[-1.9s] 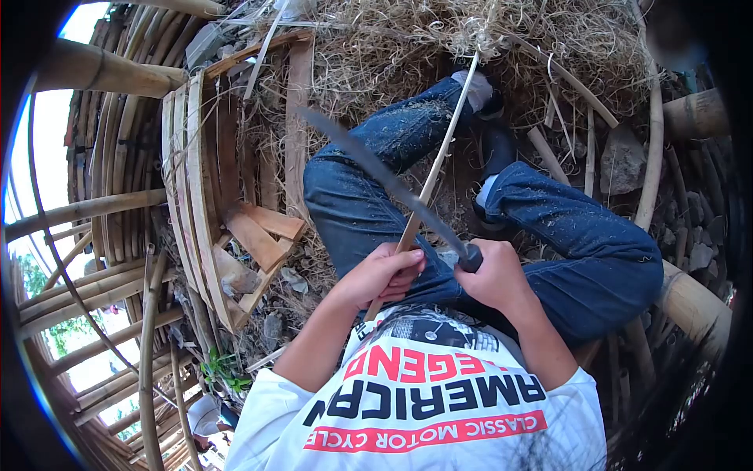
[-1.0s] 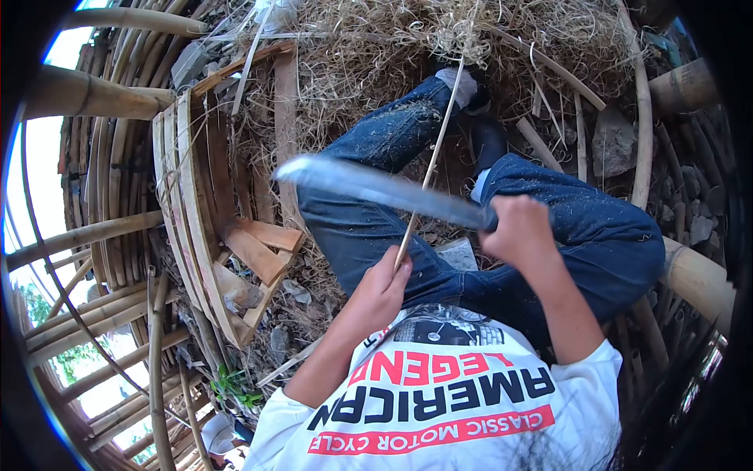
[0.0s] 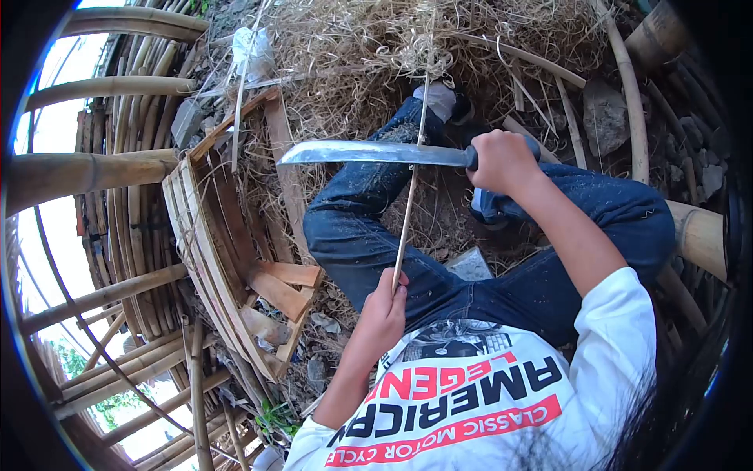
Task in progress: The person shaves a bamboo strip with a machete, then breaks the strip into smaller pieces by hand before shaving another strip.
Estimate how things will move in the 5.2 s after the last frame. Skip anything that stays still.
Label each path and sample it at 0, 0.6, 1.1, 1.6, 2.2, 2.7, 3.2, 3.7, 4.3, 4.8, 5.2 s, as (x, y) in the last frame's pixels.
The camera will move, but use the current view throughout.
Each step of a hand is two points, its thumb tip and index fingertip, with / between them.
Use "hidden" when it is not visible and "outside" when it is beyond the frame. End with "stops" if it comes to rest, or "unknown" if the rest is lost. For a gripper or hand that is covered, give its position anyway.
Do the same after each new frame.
machete with black handle: (400, 153) (435, 77) (368, 208) (406, 175) (443, 104) (427, 103) (386, 162) (413, 124) (422, 88) (408, 103) (361, 176)
long thin bamboo strip: (421, 133) (433, 134) (420, 131) (421, 132) (421, 144) (415, 128) (417, 109) (413, 108) (409, 108) (403, 117) (395, 109)
left hand: (404, 284)/(406, 281) (408, 296)/(413, 290) (417, 283)/(416, 284) (414, 279)/(417, 282) (405, 303)/(408, 306) (402, 292)/(406, 298) (381, 293)/(375, 293) (382, 296)/(377, 298) (378, 295)/(373, 295) (365, 295)/(359, 293) (360, 286)/(355, 287)
right hand: (477, 166)/(482, 154) (498, 105)/(507, 99) (451, 224)/(456, 209) (487, 183)/(490, 171) (504, 135)/(513, 129) (482, 158)/(491, 153) (459, 201)/(471, 196) (442, 189)/(457, 190) (454, 157)/(466, 168) (461, 161)/(464, 160) (444, 213)/(445, 208)

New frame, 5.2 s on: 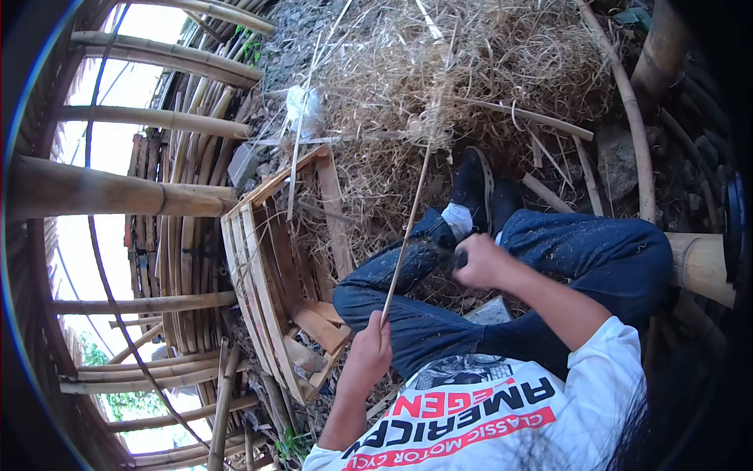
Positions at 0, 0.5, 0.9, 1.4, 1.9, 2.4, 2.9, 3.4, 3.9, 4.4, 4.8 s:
machete with black handle: (394, 233) (396, 235) (436, 163) (382, 239) (424, 178) (383, 243) (434, 166) (390, 249) (421, 180) (444, 153) (406, 225)
right hand: (460, 265)/(463, 260) (460, 272)/(463, 268) (482, 215)/(488, 215) (444, 281)/(447, 277) (475, 216)/(480, 213) (441, 276)/(444, 271) (479, 205)/(484, 203) (445, 274)/(448, 269) (474, 213)/(479, 210) (470, 209)/(475, 210) (455, 245)/(461, 241)

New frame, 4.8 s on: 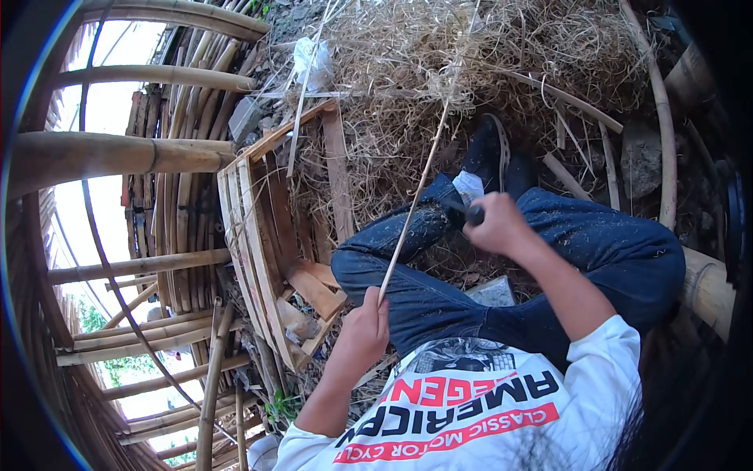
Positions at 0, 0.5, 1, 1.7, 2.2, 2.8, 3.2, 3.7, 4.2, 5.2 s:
machete with black handle: (418, 192) (401, 199) (403, 202) (428, 153) (414, 180) (458, 125) (397, 228) (415, 200) (427, 196) (409, 215)
long thin bamboo strip: (434, 147) (440, 148) (445, 151) (445, 158) (441, 163) (444, 163) (440, 153) (445, 149) (451, 144) (454, 150)
left hand: (384, 299)/(381, 300) (392, 302)/(385, 302) (392, 309)/(386, 308) (412, 313)/(412, 320) (405, 316)/(405, 325) (409, 311)/(411, 322) (394, 295)/(386, 298) (402, 293)/(402, 295) stops
right hand: (470, 219)/(476, 216) (473, 226)/(480, 209) (480, 220)/(483, 201) (487, 203)/(493, 185) (485, 205)/(485, 183) (498, 185)/(505, 171) (475, 253)/(478, 238) (495, 234)/(499, 219) (500, 227)/(505, 213) (490, 218)/(490, 201)

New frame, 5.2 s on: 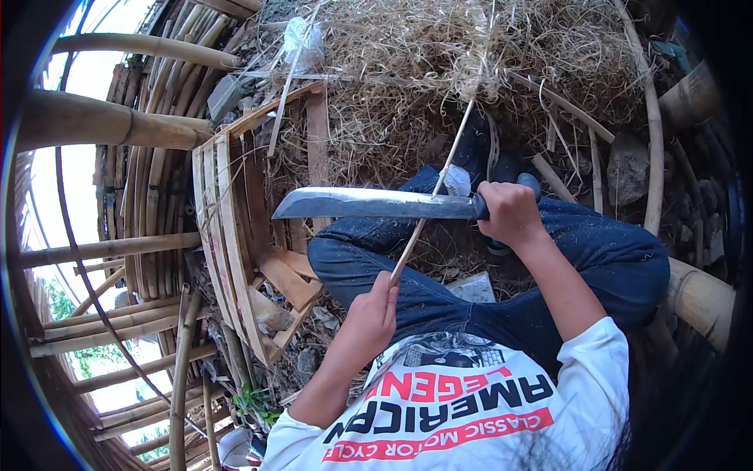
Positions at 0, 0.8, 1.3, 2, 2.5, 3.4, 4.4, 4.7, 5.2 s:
machete with black handle: (400, 204) (406, 196) (408, 178) (376, 229) (399, 179) (469, 105) (437, 143) (464, 122) (417, 184)
long thin bamboo strip: (456, 139) (458, 138) (453, 132) (456, 129) (452, 129) (450, 128) (447, 127) (447, 126) (459, 126)
left hand: (395, 285)/(393, 285) (393, 291)/(390, 290) (389, 292)/(386, 291) (403, 281)/(398, 281) (396, 276)/(391, 276) (383, 287)/(380, 285) (375, 283)/(378, 284) (379, 273)/(380, 275) (391, 282)/(388, 276)
right hand: (483, 212)/(485, 195) (486, 217)/(494, 204) (478, 209)/(488, 196) (447, 248)/(458, 234) (461, 231)/(475, 221) (520, 153)/(531, 149) (507, 156)/(512, 148) (527, 153)/(536, 139) (486, 215)/(498, 200)

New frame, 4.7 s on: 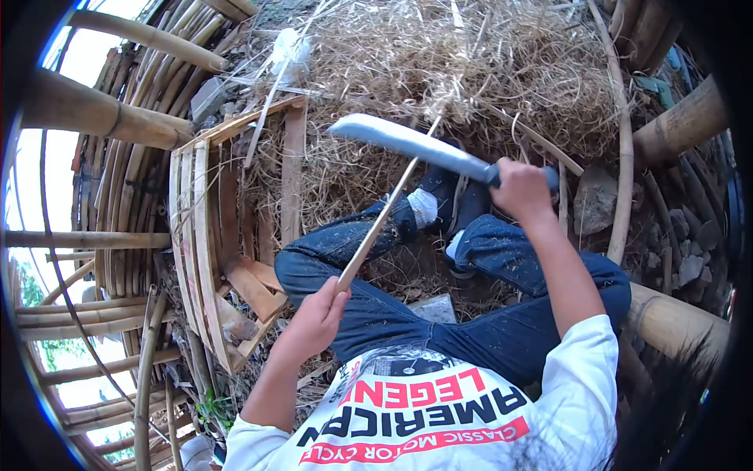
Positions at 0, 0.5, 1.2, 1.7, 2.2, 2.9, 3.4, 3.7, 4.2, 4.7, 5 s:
machete with black handle: (435, 151) (385, 208) (386, 200) (383, 188) (369, 233) (381, 211) (374, 218) (379, 222) (418, 178) (414, 163) (440, 149)
long thin bamboo strip: (418, 155) (430, 157) (430, 157) (422, 155) (427, 167) (425, 169) (426, 171) (430, 173) (430, 177) (429, 164) (430, 174)
left hand: (344, 291)/(344, 292) (355, 300)/(352, 293) (358, 298)/(357, 290) (362, 282)/(357, 281) (384, 285)/(372, 296) (378, 282)/(371, 287) (377, 287)/(373, 294) (384, 284)/(378, 292) (380, 287)/(377, 294) (382, 275)/(378, 283) (377, 284)/(372, 292)
right hand: (494, 184)/(503, 171) (449, 240)/(462, 227) (443, 237)/(456, 227) (436, 242)/(451, 234) (429, 263)/(446, 253) (429, 262)/(443, 255) (435, 251)/(446, 244) (440, 252)/(449, 244) (470, 212)/(480, 208) (457, 214)/(466, 209) (483, 194)/(491, 192)

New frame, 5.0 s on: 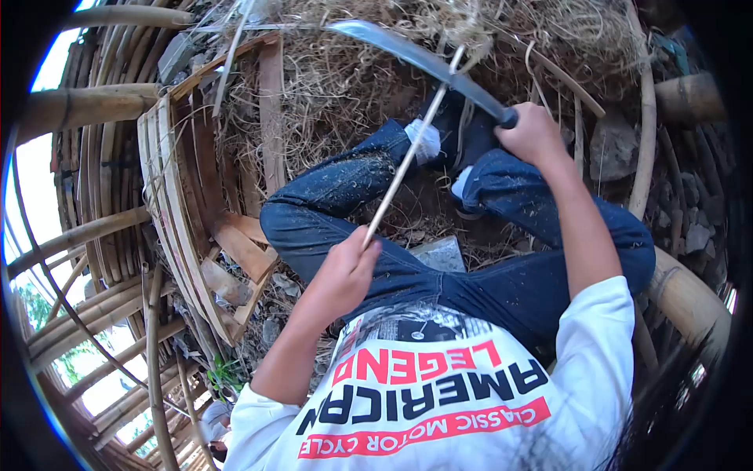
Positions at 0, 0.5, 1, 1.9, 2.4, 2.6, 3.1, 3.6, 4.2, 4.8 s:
machete with black handle: (445, 72) (423, 89) (404, 115) (588, 88) (555, 117) (553, 114) (593, 97) (634, 102) (615, 9) (665, 105)
long thin bamboo strip: (438, 100) (426, 109) (435, 105) (437, 69) (436, 84) (438, 84) (411, 30) outside hidden outside
left hand: (377, 239)/(372, 248) (375, 251)/(370, 263) (377, 265)/(370, 277) (319, 260)/(348, 264) (369, 256)/(367, 257) (358, 262)/(364, 273) (347, 269)/(354, 277) (378, 168)/(380, 181) outside outside
right hand: (500, 127)/(508, 124) (491, 133)/(498, 128) (478, 142)/(490, 129) (608, 143)/(618, 141) (582, 154)/(592, 145) (583, 153)/(595, 145) (618, 152)/(626, 144) (637, 128)/(642, 134) (608, 54)/(612, 62) (628, 160)/(630, 162)

